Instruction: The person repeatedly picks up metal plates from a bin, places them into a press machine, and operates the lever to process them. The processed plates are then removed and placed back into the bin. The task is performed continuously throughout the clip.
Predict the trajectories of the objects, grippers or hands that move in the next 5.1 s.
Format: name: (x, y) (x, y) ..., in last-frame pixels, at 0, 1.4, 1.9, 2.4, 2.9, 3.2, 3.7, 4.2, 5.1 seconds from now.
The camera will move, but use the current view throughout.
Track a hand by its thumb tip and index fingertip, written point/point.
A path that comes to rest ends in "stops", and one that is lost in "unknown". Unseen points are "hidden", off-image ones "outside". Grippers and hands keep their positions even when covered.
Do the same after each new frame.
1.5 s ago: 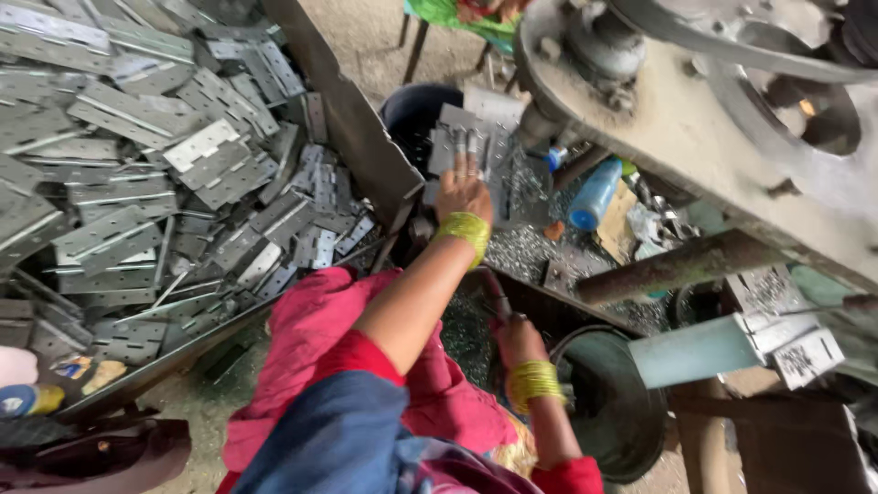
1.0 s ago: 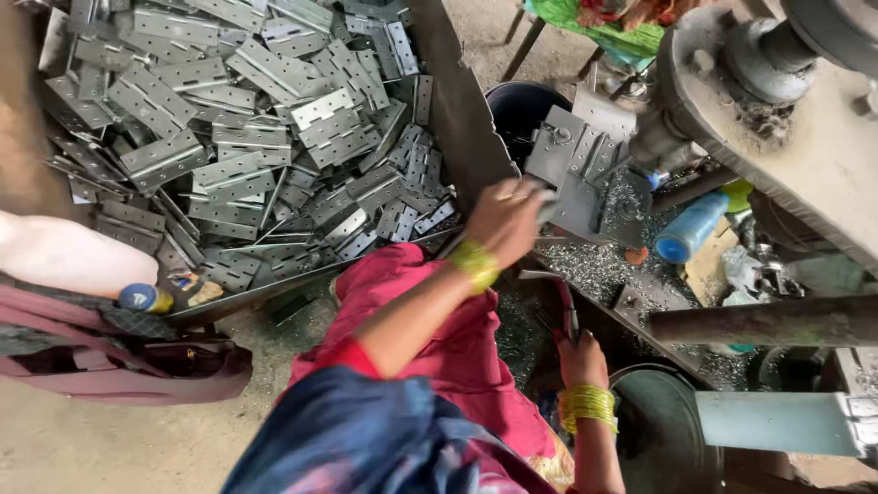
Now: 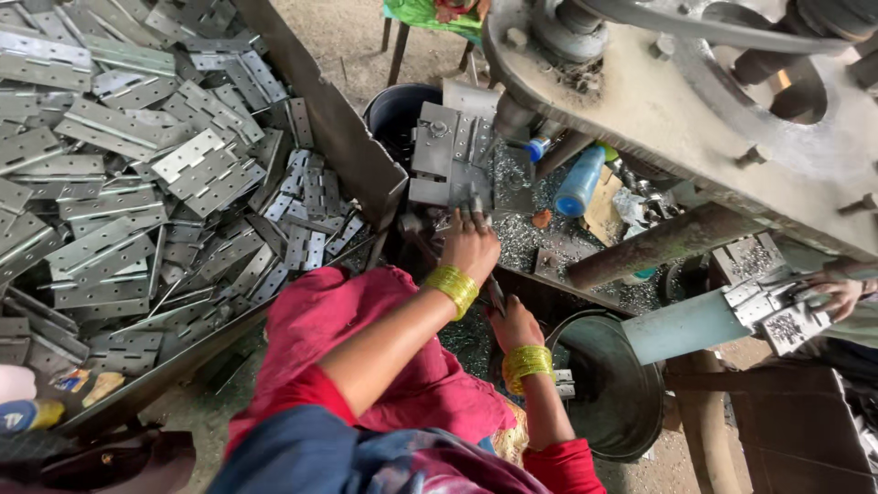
bent metal press lever: (487, 281) (478, 276) (480, 274) (501, 272) (491, 256) (483, 283) (478, 271) (483, 259) (476, 269)
perforated steel hinge plate: (473, 192) (473, 142) (467, 116) (507, 157) (467, 180) (467, 178) (469, 165) (468, 150) hidden
left hand: (487, 226)/(483, 207) (472, 182)/(469, 169) (470, 180)/(467, 166) (509, 193)/(509, 185) (476, 215)/(468, 217) (476, 200)/(475, 195) (472, 205)/(464, 211) (470, 188)/(463, 189) (340, 233)/(342, 218)
right hand: (487, 308)/(504, 306) (488, 313)/(505, 310) (487, 313)/(502, 313) (517, 263)/(538, 255) (493, 276)/(519, 265) (483, 312)/(500, 312) (491, 308)/(505, 312) stops

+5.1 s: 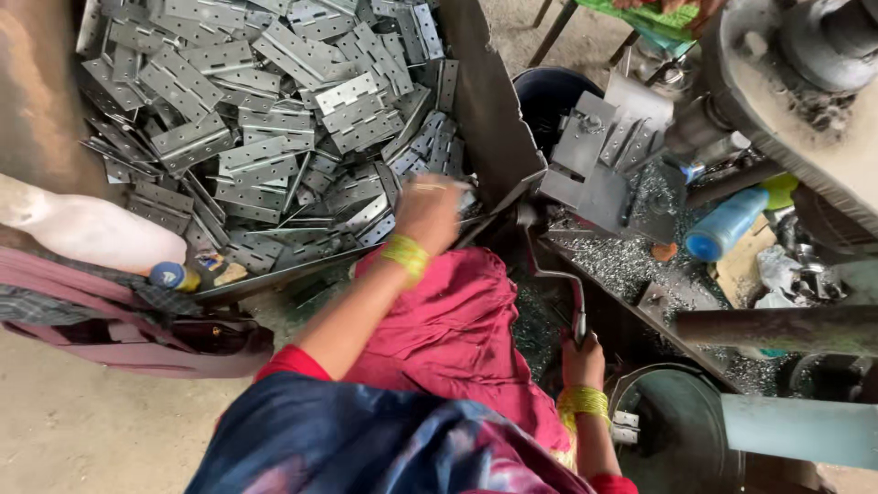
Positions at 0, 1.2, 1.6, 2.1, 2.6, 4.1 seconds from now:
bent metal press lever: (572, 279) (591, 277) (577, 284) (589, 278) (571, 287) (596, 274)
perforated steel hinge plate: hidden (620, 165) (625, 155) (627, 136) (636, 127) (599, 199)
left hand: (456, 204)/(462, 190) (595, 228)/(586, 230) (595, 219)/(587, 213) (593, 201)/(590, 188) (602, 195)/(601, 169) (583, 238)/(574, 236)
right hand: (573, 330)/(590, 339) (587, 316)/(609, 318) (575, 330)/(590, 333) (577, 325)/(595, 334) (571, 334)/(583, 339) (594, 297)/(627, 300)

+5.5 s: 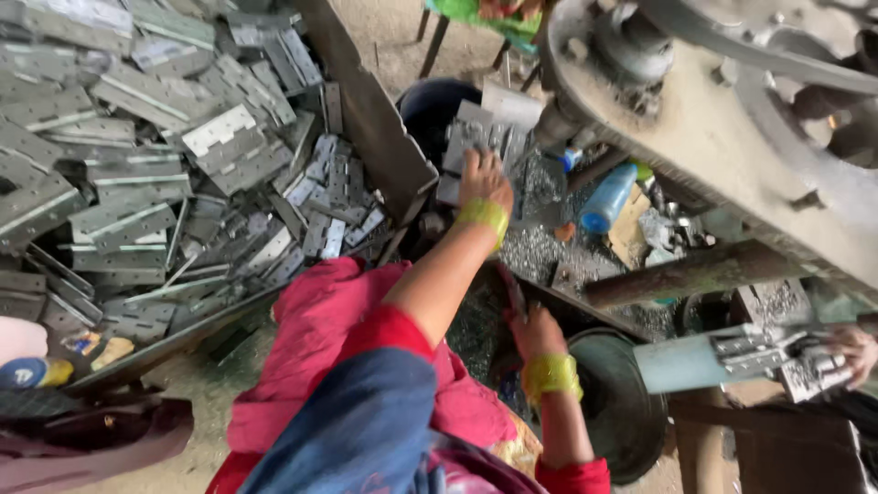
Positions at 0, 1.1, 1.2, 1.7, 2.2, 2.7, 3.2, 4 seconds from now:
bent metal press lever: (502, 270) (495, 268) (492, 271) (493, 275) (494, 286) (494, 285) (502, 279) (498, 274)
perforated steel hinge plate: (497, 148) (177, 127) stops
perforated steel hinge plate: hidden (281, 179) (289, 185) (499, 151) (507, 144) (506, 136) (505, 126) (494, 145)
left hand: (500, 187)/(493, 174) (297, 217)/(290, 216) (298, 214)/(296, 218) (493, 204)/(493, 192) (500, 211)/(492, 214) (498, 204)/(489, 195) (497, 195)/(494, 178) (495, 186)/(492, 171)

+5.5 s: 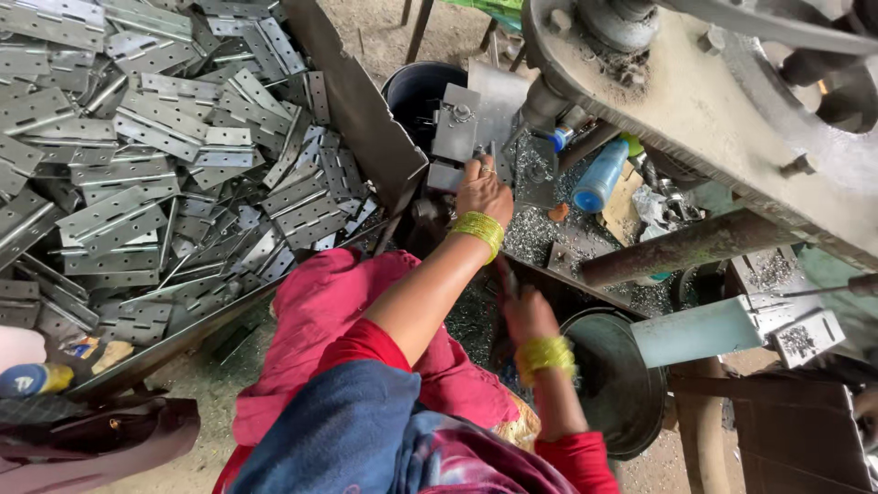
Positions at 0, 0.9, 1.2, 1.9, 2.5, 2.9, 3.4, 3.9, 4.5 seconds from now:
bent metal press lever: (502, 266) (489, 264) (501, 250) (493, 256) (490, 256) (492, 254) (510, 268) (493, 270) (503, 247)
perforated steel hinge plate: (491, 158) (489, 133) (487, 123) (482, 128) hidden hidden hidden hidden hidden
perforated steel hinge plate: hidden hidden hidden hidden (314, 212) (353, 216) (493, 141) (493, 129) (496, 99)
left hand: (493, 199)/(484, 204) (491, 167)/(485, 158) (489, 168)/(485, 159) (488, 176)/(485, 162) (302, 206)/(294, 197) (353, 209)/(342, 202) (501, 213)/(498, 207) (493, 192)/(484, 191) (494, 170)/(488, 165)

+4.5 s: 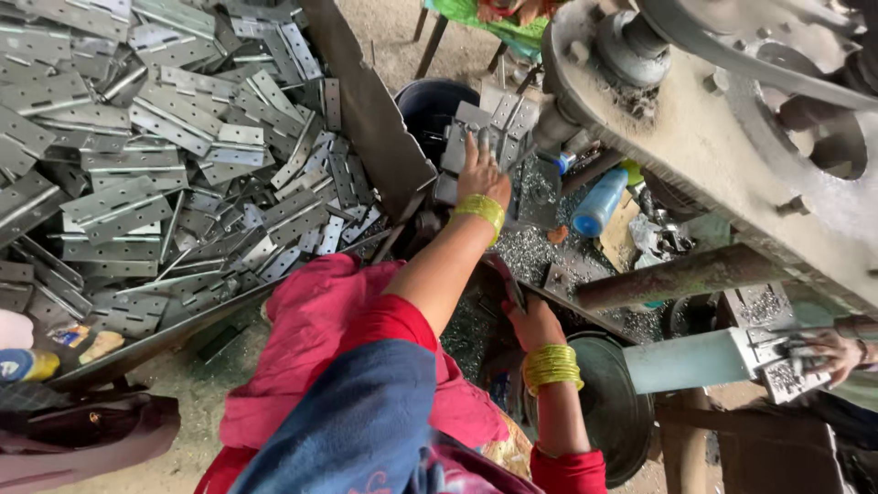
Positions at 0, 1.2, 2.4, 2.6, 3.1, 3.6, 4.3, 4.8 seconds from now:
bent metal press lever: (501, 263) (496, 267) (490, 284) (503, 270) (498, 279) (494, 281) (499, 277) (487, 272)
perforated steel hinge plate: (505, 121) (500, 139) (487, 171) (497, 157) (498, 146) (489, 148) (497, 137) hidden
left hand: (498, 189)/(492, 183) (484, 201)/(491, 178) (498, 203)/(497, 192) (497, 203)/(488, 202) (494, 187)/(494, 176) (496, 189)/(491, 176) (498, 187)/(490, 177) (332, 220)/(332, 206)
right hand: (497, 314)/(510, 314) (505, 307)/(517, 308) (488, 331)/(502, 331) (500, 316)/(515, 309) (503, 315)/(517, 316) (497, 311)/(512, 311) (505, 316)/(518, 318) (496, 316)/(511, 319)

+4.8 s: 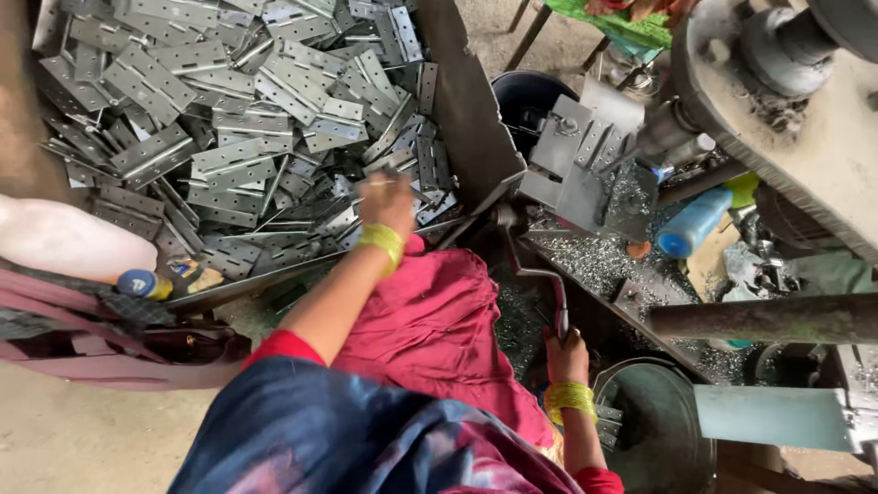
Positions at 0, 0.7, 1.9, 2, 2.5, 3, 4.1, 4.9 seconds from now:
bent metal press lever: (556, 277) (555, 277) (574, 281) (566, 285) (561, 282) (563, 279) (574, 292) (569, 278)
perforated steel hinge plate: hidden (391, 178) (594, 143) (599, 136) (600, 125) (601, 122) (597, 169) (584, 158)
left hand: (411, 203)/(414, 189) (396, 198)/(399, 185) (576, 207)/(571, 197) (576, 203)/(572, 191) (570, 193)/(577, 178) (578, 194)/(581, 178) (591, 217)/(583, 213) (576, 210)/(568, 206)
right hand: (558, 324)/(573, 330) (551, 325)/(565, 332) (565, 329)/(578, 331) (562, 327)/(575, 331) (562, 316)/(580, 322) (553, 324)/(568, 329) (561, 316)/(592, 303) (563, 326)/(578, 330)

